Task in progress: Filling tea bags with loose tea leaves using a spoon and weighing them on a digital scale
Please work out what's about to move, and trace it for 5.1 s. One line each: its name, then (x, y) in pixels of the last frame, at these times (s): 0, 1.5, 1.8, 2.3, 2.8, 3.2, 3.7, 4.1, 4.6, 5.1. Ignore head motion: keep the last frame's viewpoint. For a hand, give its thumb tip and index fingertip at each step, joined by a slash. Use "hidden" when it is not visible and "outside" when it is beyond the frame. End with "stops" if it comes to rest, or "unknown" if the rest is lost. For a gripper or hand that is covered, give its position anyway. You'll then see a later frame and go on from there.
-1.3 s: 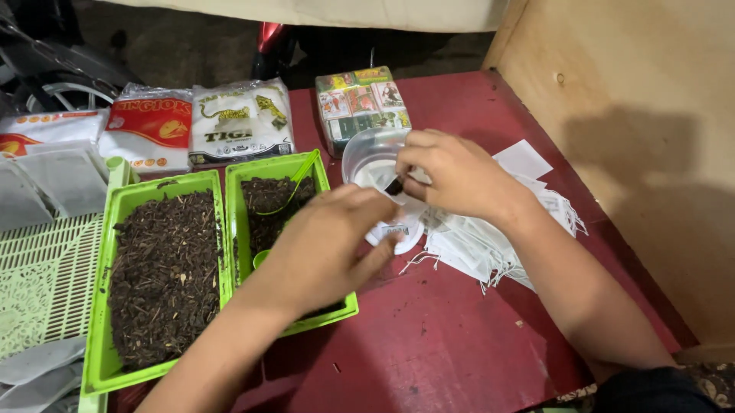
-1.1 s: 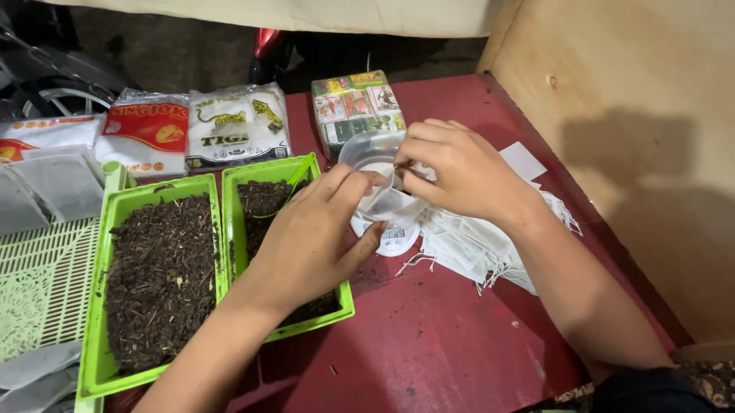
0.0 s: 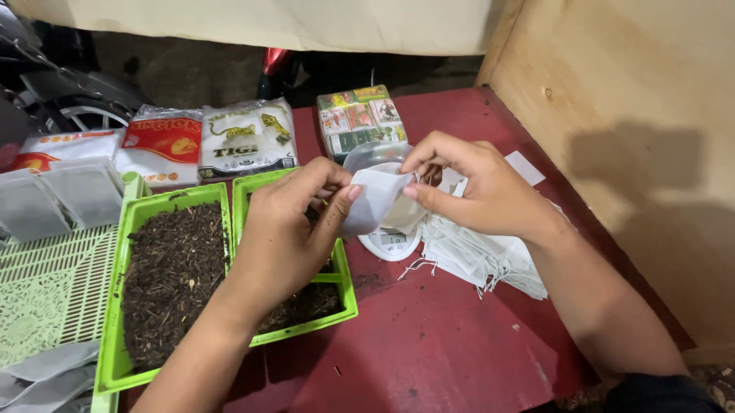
white filled tea bag: (373, 197) (387, 213) (367, 234) (46, 381) outside outside outside hidden hidden hidden
left hand: (358, 190)/(350, 191) (375, 213)/(373, 181) (337, 231)/(344, 213) (4, 386)/outside outside outside outside outside (286, 193)/(285, 189) (481, 223)/(471, 215)
right hand: (406, 193)/(405, 176) (411, 197)/(412, 189) (388, 208)/(369, 170) (77, 356)/(88, 346) outside outside outside outside (302, 196)/(310, 200) (495, 241)/(494, 233)

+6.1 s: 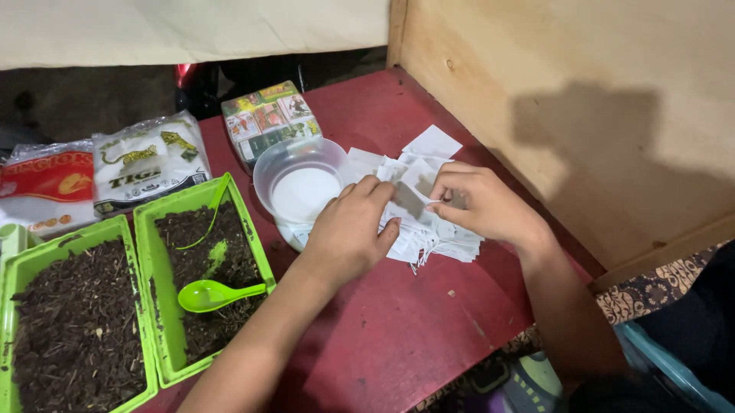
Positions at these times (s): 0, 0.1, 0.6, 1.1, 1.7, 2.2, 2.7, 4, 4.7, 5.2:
white drawstring tea bag: (420, 187) (418, 191) (404, 203) (289, 248) (243, 290) (245, 304) (233, 301) (141, 289) (82, 299) (84, 297)
green plastic spoon: (214, 296) (214, 296) (214, 296) (214, 296) hidden hidden hidden (220, 282) (194, 322) (228, 316)
left hand: (394, 223)/(395, 201) (396, 223)/(399, 190) (386, 210)/(388, 203) (276, 254)/(274, 251) (246, 285)/(233, 301) (266, 303)/(234, 292) (252, 300)/(228, 256) (153, 297)/(117, 277) (99, 300)/(52, 290) (105, 303)/(55, 290)
right hand: (434, 209)/(434, 206) (434, 208)/(432, 203) (418, 205)/(412, 201) (346, 261)/(319, 260) (285, 300)/(256, 296) (283, 307)/(252, 304) (269, 326)/(224, 322) (241, 268)/(231, 264) (219, 316)/(213, 320) (240, 289)/(233, 295)

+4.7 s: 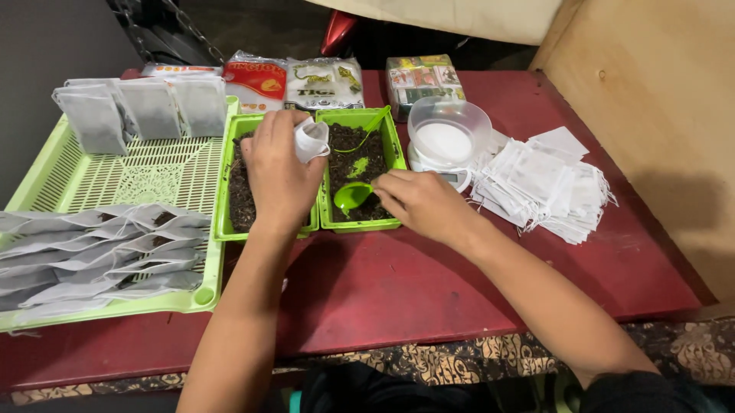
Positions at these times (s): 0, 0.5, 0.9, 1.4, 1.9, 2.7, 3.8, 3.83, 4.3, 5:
white drawstring tea bag: (311, 140) (311, 140) (314, 142) (313, 143) (314, 145) (320, 147) (318, 147) (318, 147) (318, 149) (242, 123)
green plastic spoon: (357, 194) (389, 194) (363, 186) (386, 198) (384, 146) (363, 199) (369, 174) (369, 174) (370, 170) (355, 153)
left hand: (315, 148)/(305, 123) (315, 152)/(304, 125) (318, 151)/(307, 127) (315, 151)/(306, 127) (319, 154)/(309, 129) (325, 159)/(314, 134) (324, 158)/(313, 134) (323, 158)/(313, 134) (323, 156)/(313, 134) (259, 120)/(242, 109)
right hand: (381, 193)/(376, 194) (411, 174)/(406, 175) (394, 180)/(383, 176) (415, 184)/(409, 182) (407, 154)/(409, 153) (396, 202)/(396, 205) (403, 156)/(400, 162) (403, 156)/(400, 161) (404, 155)/(400, 159) (380, 150)/(387, 152)

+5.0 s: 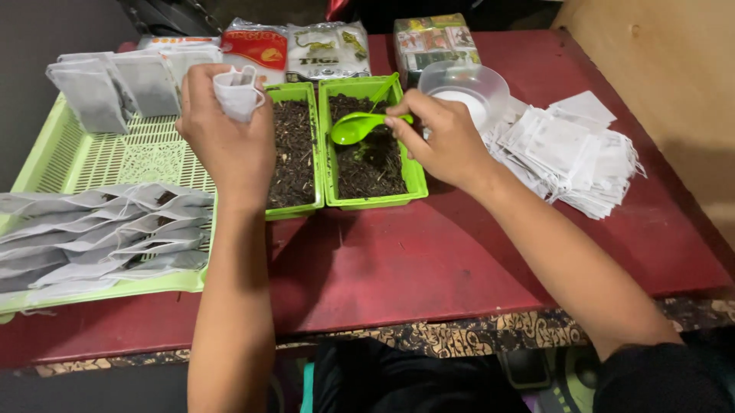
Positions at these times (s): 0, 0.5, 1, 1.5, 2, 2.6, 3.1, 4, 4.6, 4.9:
white drawstring tea bag: (238, 94) (223, 92) (202, 92) (180, 94) (226, 105) (221, 104) (228, 103) stops
green plastic spoon: (361, 125) (284, 93) (291, 104) (290, 112) (285, 128) (309, 108) (374, 124) (287, 123) (270, 85) (275, 96)
left hand: (255, 91)/(236, 79) (240, 97)/(217, 77) (222, 89)/(194, 73) (197, 86)/(169, 75) (236, 120)/(218, 97) (229, 110)/(215, 94) (236, 109)/(221, 93) (238, 112)/(222, 94) (241, 115)/(222, 95) (243, 117)/(217, 93)
right hand: (388, 120)/(396, 123) (308, 82)/(306, 88) (300, 82)/(306, 89) (304, 83)/(302, 95) (292, 108)/(291, 117) (328, 81)/(324, 87) (404, 106)/(392, 102) (310, 119)/(295, 120) (294, 91)/(281, 90) (291, 99)/(283, 97)

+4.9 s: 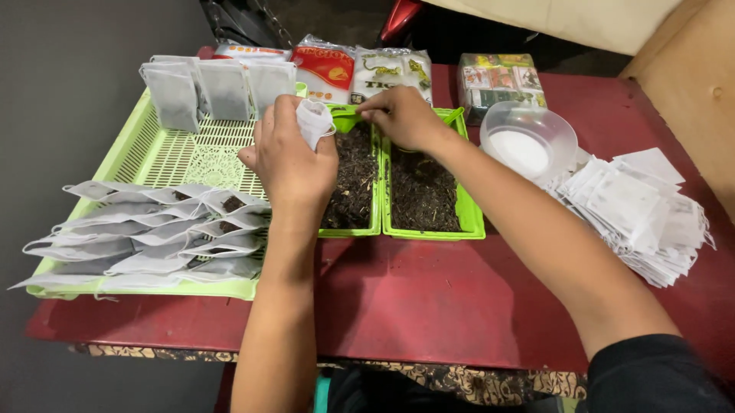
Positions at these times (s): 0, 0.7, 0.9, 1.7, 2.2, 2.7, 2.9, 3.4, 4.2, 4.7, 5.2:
white drawstring tea bag: (315, 122) (312, 124) (313, 124) (337, 131) (376, 147) (388, 152) stops
green plastic spoon: (347, 117) (358, 147) (363, 139) (452, 163) (448, 184) (438, 207) (440, 198) (452, 156) (442, 206) (441, 186) (441, 181)
left hand: (321, 137)/(302, 112) (319, 139)/(302, 116) (318, 135)/(302, 116) (343, 143)/(329, 118) (374, 161)/(372, 132) (386, 164)/(388, 137) stops
right hand: (362, 122)/(354, 119) (365, 132)/(360, 138) (375, 124)/(370, 128) (487, 166)/(475, 154) (481, 189)/(466, 179) (478, 199)/(462, 191) (480, 188)/(467, 181) (479, 165)/(465, 154) (471, 198)/(458, 199) (482, 176)/(469, 174) (484, 171)/(471, 170)

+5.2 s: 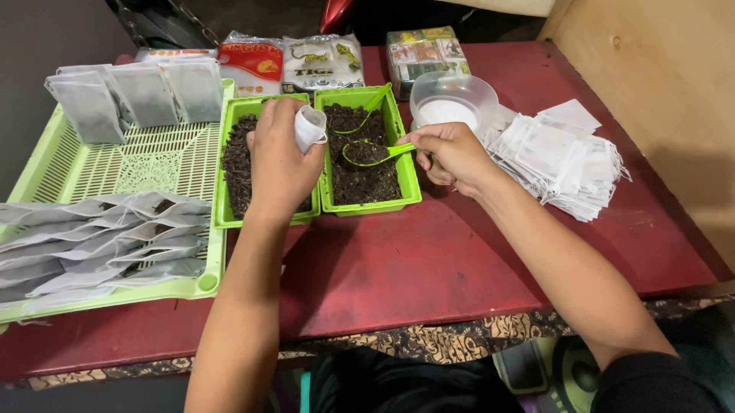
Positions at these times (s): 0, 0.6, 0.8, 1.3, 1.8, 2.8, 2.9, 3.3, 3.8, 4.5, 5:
white drawstring tea bag: (310, 127) (312, 128) (312, 128) (336, 149) (356, 162) (346, 144) (345, 142) (345, 144) (342, 145) (337, 140) (336, 139)
green plastic spoon: (376, 154) (376, 155) (379, 154) (397, 137) (392, 155) (362, 144) (364, 138) (367, 131) (379, 117) (402, 182) (378, 167)
left hand: (314, 139)/(307, 113) (314, 138)/(308, 114) (314, 139)/(310, 114) (343, 169)/(334, 132) (353, 183)/(354, 145) (354, 155)/(342, 131) (355, 152)/(341, 128) (356, 157)/(343, 127) (352, 167)/(336, 144) (349, 159)/(330, 141) (348, 158)/(328, 141)
right hand: (413, 137)/(402, 139) (412, 139)/(401, 140) (415, 136)/(404, 138) (442, 114)/(427, 117) (427, 126)/(412, 131) (395, 164)/(377, 152) (397, 159)/(380, 149) (400, 155)/(385, 142) (422, 136)/(411, 123) (418, 173)/(417, 176) (395, 179)/(385, 181)

